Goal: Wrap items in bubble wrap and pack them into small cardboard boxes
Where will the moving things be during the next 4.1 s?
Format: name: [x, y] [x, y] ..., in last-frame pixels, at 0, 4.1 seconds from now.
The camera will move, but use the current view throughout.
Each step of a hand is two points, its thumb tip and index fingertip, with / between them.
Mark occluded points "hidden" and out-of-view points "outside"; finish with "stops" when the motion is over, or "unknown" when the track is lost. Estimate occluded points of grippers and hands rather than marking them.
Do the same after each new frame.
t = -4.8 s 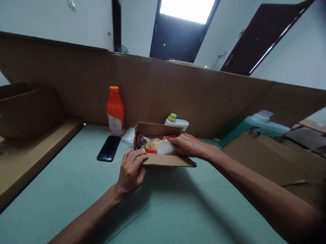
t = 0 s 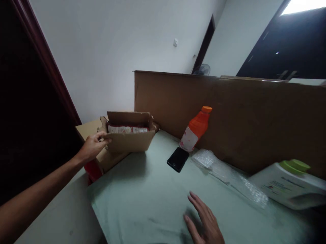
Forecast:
right hand: [187, 217]/[187, 198] outside

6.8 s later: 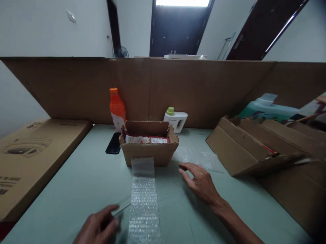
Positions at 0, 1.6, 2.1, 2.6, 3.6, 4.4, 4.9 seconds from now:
small cardboard box with red-and-white bag: [149, 144] [143, 133] [142, 139] [138, 142] [151, 134] [149, 135] [149, 135]
long bubble wrap strip: [144, 201] [144, 201] [144, 201] [144, 201] [144, 201] [140, 217] [144, 204]
right hand: [178, 167]/[174, 163] [161, 115]/[155, 119] [167, 133]/[159, 133] [164, 145]/[163, 140] [175, 143]/[169, 141] outside outside/[158, 226]

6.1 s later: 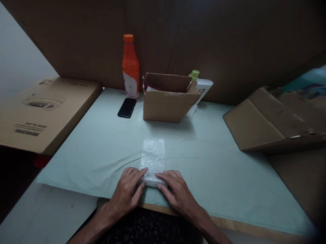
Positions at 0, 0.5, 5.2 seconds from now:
small cardboard box with red-and-white bag: [167, 99] [167, 99] [311, 221]
right hand: [159, 181]/[155, 174] [163, 179]/[156, 173] outside

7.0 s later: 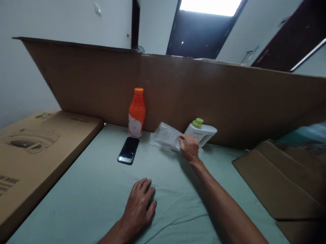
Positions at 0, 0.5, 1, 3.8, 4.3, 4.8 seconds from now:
clear bubble wrap sheet: [168, 137] [164, 140] stops
left hand: [152, 201]/[156, 191] [152, 200]/[157, 191] [154, 201]/[153, 190] outside/[226, 240] outside/[193, 220] outside/[216, 236]
right hand: [179, 139]/[177, 138] [170, 138]/[169, 135] [162, 136]/[161, 133] unknown

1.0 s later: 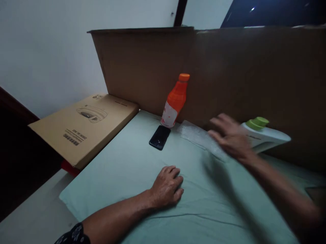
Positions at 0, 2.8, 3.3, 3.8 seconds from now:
left hand: [184, 192]/[184, 182] outside outside/[229, 229] outside

